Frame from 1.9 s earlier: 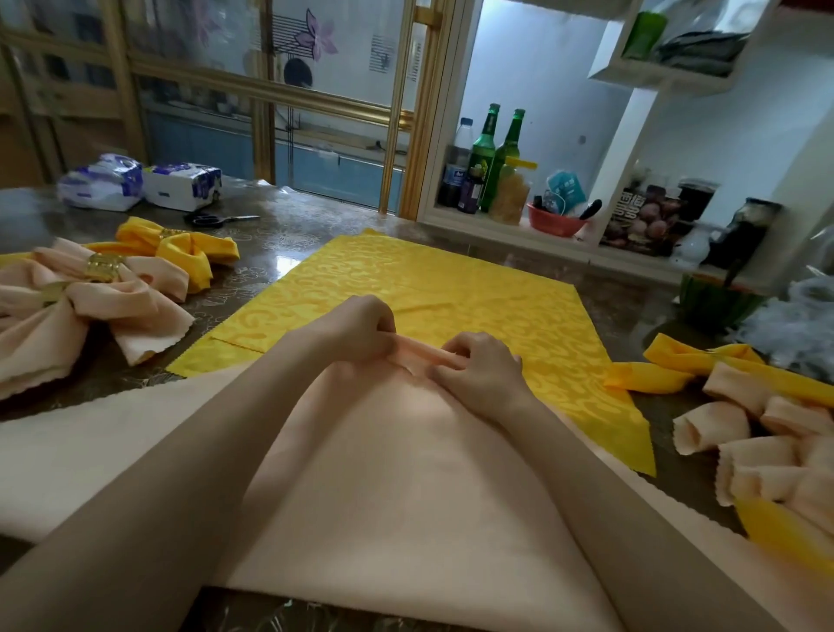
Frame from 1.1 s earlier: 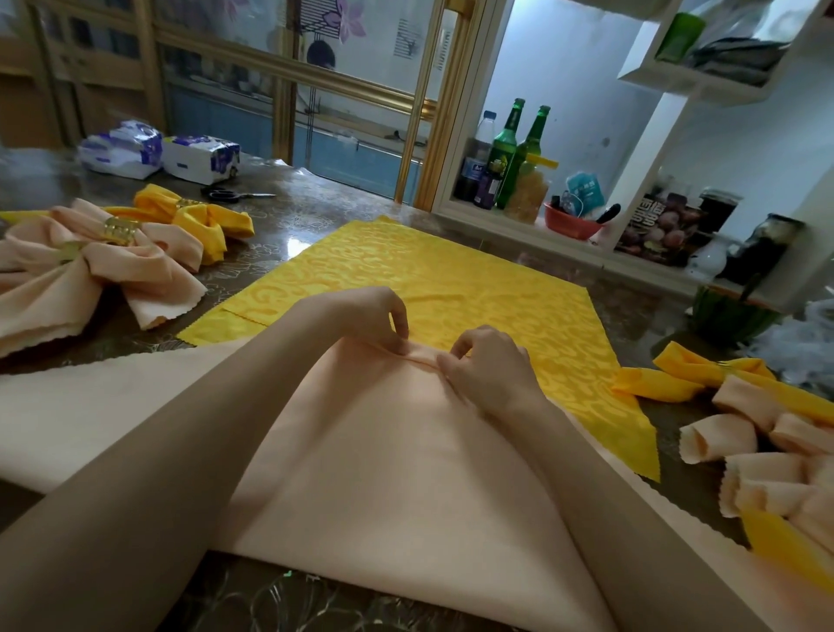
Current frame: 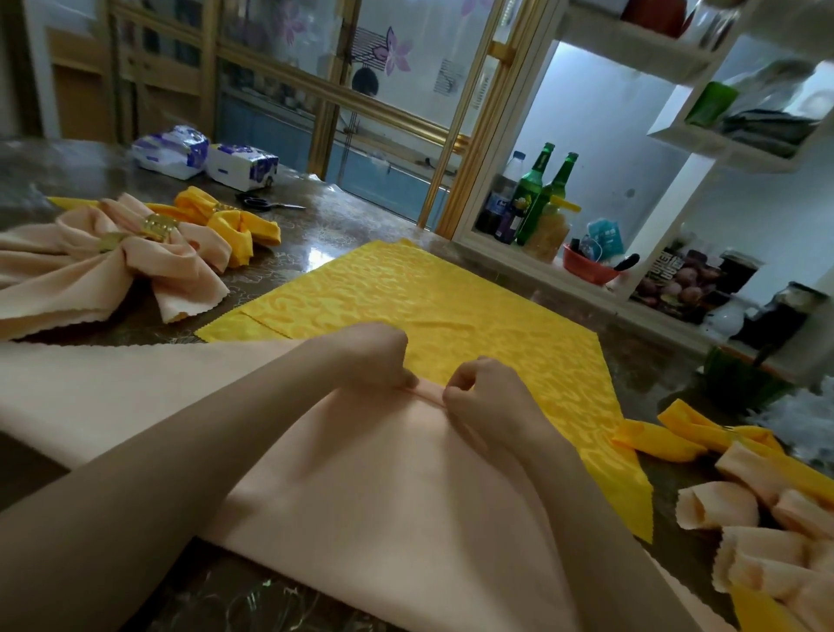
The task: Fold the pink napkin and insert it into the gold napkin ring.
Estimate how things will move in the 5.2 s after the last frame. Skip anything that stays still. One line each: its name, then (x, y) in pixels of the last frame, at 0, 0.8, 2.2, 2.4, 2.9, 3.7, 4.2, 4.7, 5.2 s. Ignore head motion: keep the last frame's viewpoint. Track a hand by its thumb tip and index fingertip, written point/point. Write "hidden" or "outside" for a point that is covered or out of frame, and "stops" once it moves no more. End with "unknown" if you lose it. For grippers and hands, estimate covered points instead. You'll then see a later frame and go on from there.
pink cloth napkin: (388, 493) (370, 490) (389, 497) (385, 494) (388, 494) (410, 453) (410, 456) (416, 468) (415, 469)
left hand: (418, 375)/(395, 361) (415, 377)/(393, 376) (406, 394)/(372, 396) (400, 399)/(371, 399) (383, 405)/(377, 390) (409, 391)/(395, 388) (407, 396)/(411, 386) (407, 409)/(396, 403) (407, 422)/(409, 405)
right hand: (447, 391)/(439, 397) (461, 411)/(443, 413) (439, 453)/(442, 435) (425, 430)/(438, 427) (452, 446)/(454, 429) (457, 432)/(465, 433) (463, 437)/(462, 423) (457, 456)/(455, 443) (451, 450)/(455, 436)

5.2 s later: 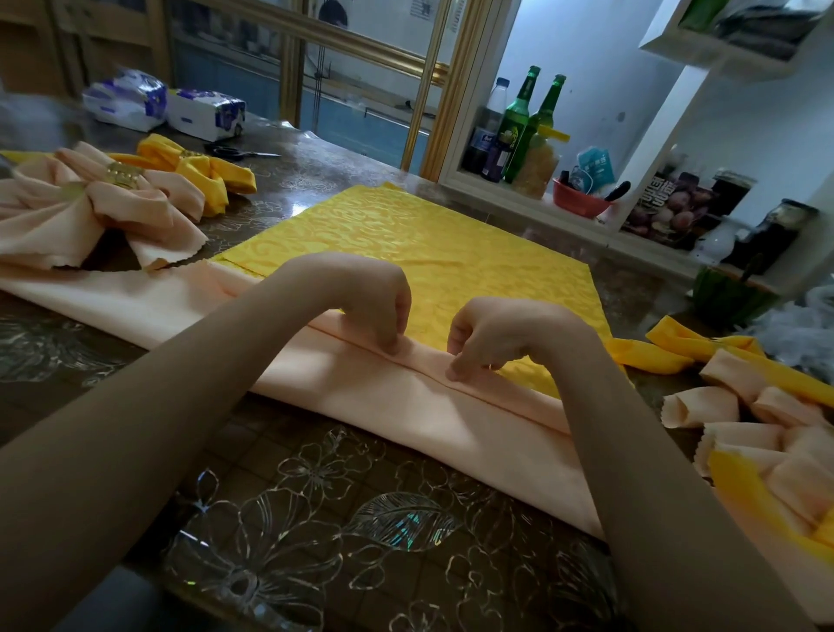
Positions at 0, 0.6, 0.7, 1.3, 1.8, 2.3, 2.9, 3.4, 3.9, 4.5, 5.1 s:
pink cloth napkin: (410, 394) (408, 404) (406, 406) (408, 399) (410, 411) (418, 417) (407, 442) (422, 458) (464, 478) (477, 459) (346, 486)
left hand: (400, 350)/(400, 335) (392, 363)/(381, 352) (394, 366)/(378, 353) (396, 365)/(383, 349) (393, 379)/(387, 376) (383, 377)/(405, 380) (324, 448)/(374, 421) (454, 410)/(421, 420) (475, 457)/(420, 429) (482, 441)/(416, 430) (428, 406)/(415, 418)
right hand: (444, 372)/(448, 360) (441, 398)/(443, 397) (437, 397)/(441, 396) (446, 393)/(462, 388) (449, 401)/(450, 407) (470, 419)/(468, 400) (442, 401)/(440, 403) (431, 424)/(438, 365) (529, 502)/(508, 435) (580, 528)/(592, 551) (319, 452)/(343, 498)

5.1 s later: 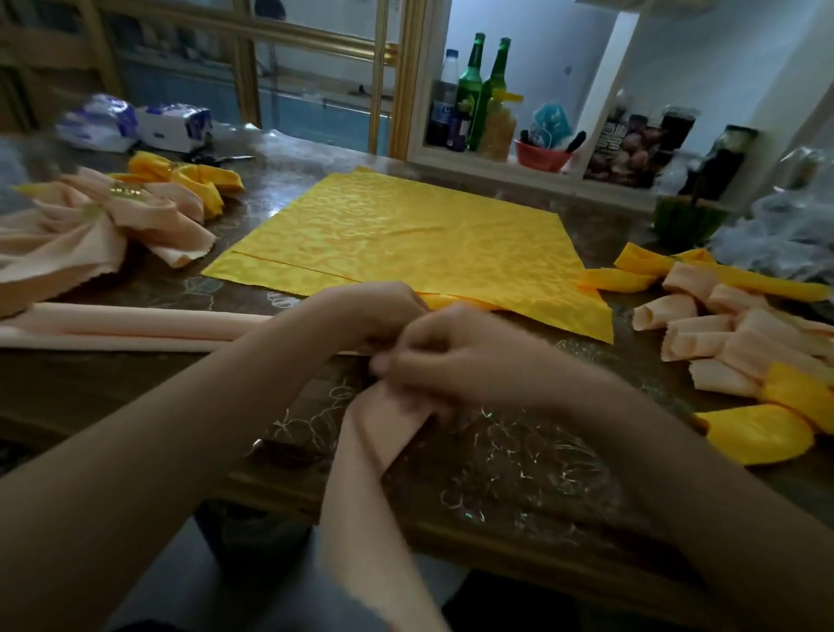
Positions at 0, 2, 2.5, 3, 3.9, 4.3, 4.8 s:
pink cloth napkin: (384, 397) (417, 368) (427, 363) (431, 299) (583, 268) (635, 266) (566, 261)
left hand: (436, 337)/(427, 347) (410, 354)/(405, 352) (442, 396)/(427, 400) (440, 325)/(447, 316) (588, 250)/(578, 255) (644, 254)/(630, 255) (584, 251)/(573, 252)
right hand: (364, 362)/(388, 390) (420, 317)/(404, 326) (423, 361)/(442, 365) (440, 301)/(455, 295) (787, 251)/(772, 250) (807, 282)/(789, 279) (783, 247)/(776, 252)

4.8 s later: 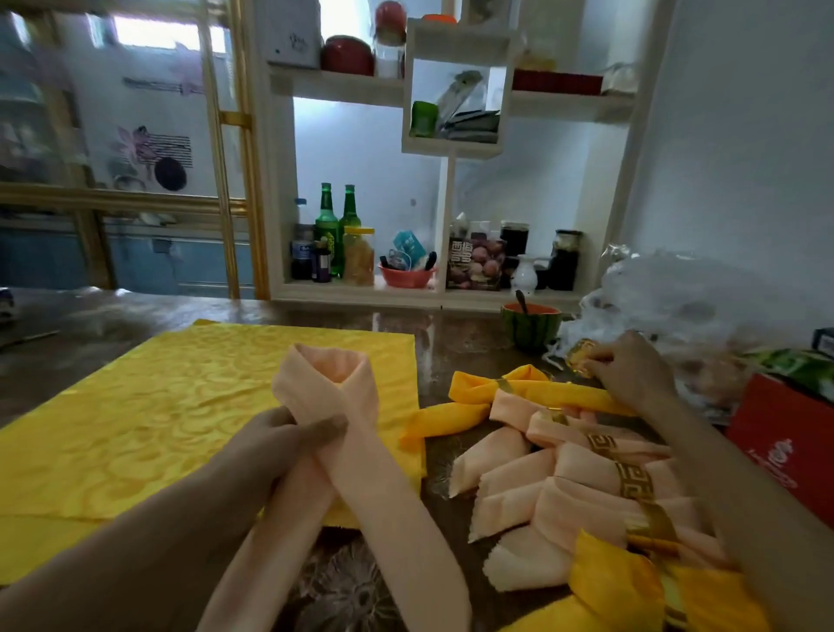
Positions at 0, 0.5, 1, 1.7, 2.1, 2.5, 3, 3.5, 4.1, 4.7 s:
pink cloth napkin: (339, 437) (206, 522) (149, 484) (130, 483) (135, 484) (203, 491) (177, 483) (185, 505) (186, 513) (196, 516)
gold napkin ring: (582, 358) (258, 479) (238, 534) (217, 515) (203, 499) (185, 479) (185, 496) (196, 496) (235, 481) (238, 471)
left hand: (354, 422)/(351, 421) (205, 491)/(224, 430) (227, 513)/(243, 506) (237, 532)/(254, 463) (207, 524)/(227, 456) (193, 500)/(202, 426) (203, 513)/(204, 422) (235, 432)/(215, 437) (215, 479)/(215, 470) (247, 498)/(268, 456)
right hand: (589, 358)/(587, 362) (265, 479)/(267, 478) (245, 520)/(229, 544) (237, 510)/(231, 536) (219, 480)/(202, 505) (241, 468)/(246, 476) (188, 500)/(176, 522) (208, 489)/(203, 504) (241, 482)/(238, 488) (246, 475)/(229, 492)

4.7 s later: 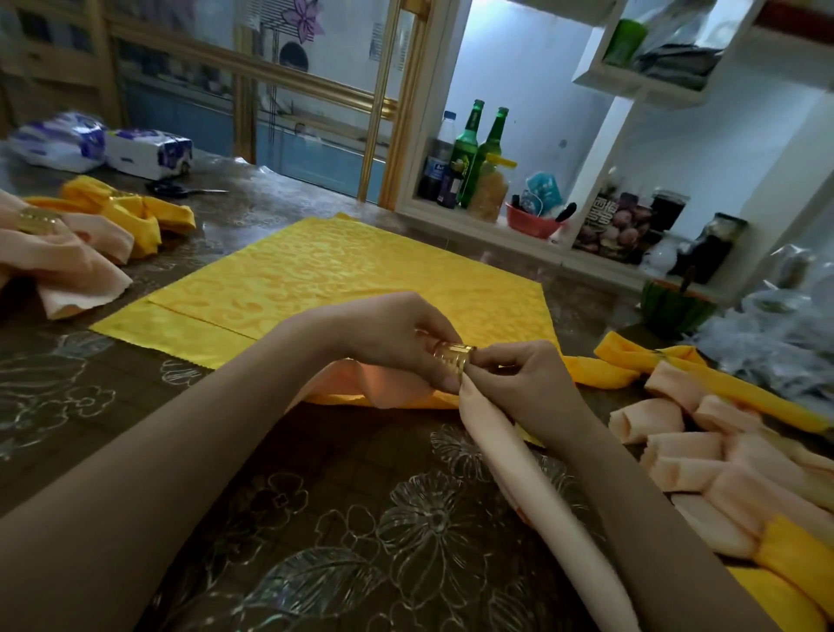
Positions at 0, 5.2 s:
pink cloth napkin: (410, 384) (472, 358)
gold napkin ring: (452, 358) (482, 342)
left hand: (462, 384)/(467, 354) (486, 294)/(478, 300)
right hand: (457, 364)/(455, 374) (519, 304)/(517, 307)

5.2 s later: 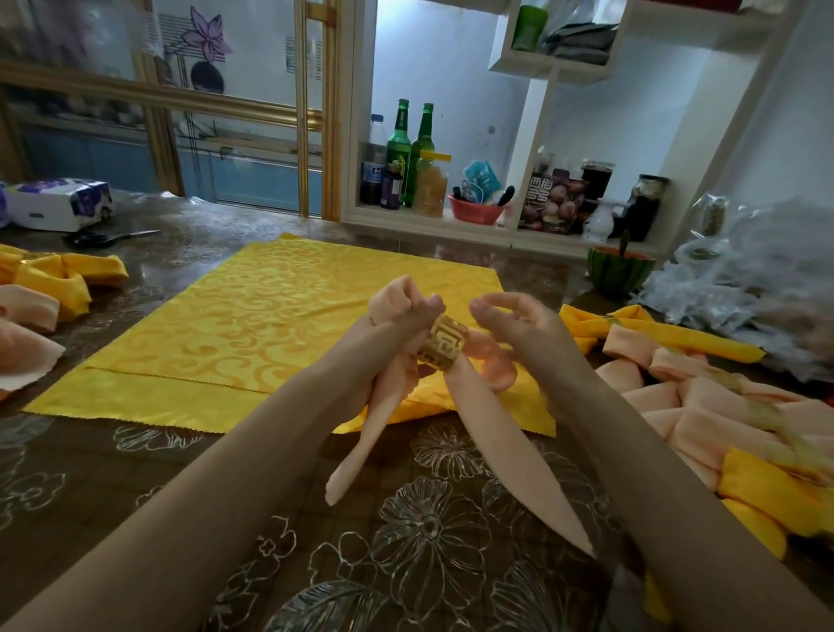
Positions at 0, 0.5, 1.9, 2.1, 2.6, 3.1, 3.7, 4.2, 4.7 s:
pink cloth napkin: (437, 358) (424, 367) (449, 328) (461, 331) (461, 324) (437, 322) (286, 364) outside outside
gold napkin ring: (443, 341) (437, 353) (446, 312) (463, 314) (476, 306) (434, 312) (270, 359) outside outside
left hand: (438, 295)/(432, 301) (432, 298)/(431, 322) (450, 295)/(458, 304) (451, 291)/(455, 324) (471, 347)/(483, 342) (449, 298)/(429, 307) (284, 346)/(267, 325) outside outside
right hand: (470, 299)/(470, 300) (410, 374)/(427, 320) (466, 323)/(451, 323) (448, 328)/(429, 335) (461, 305)/(457, 319) (473, 279)/(450, 303) (327, 317)/(300, 350) outside outside

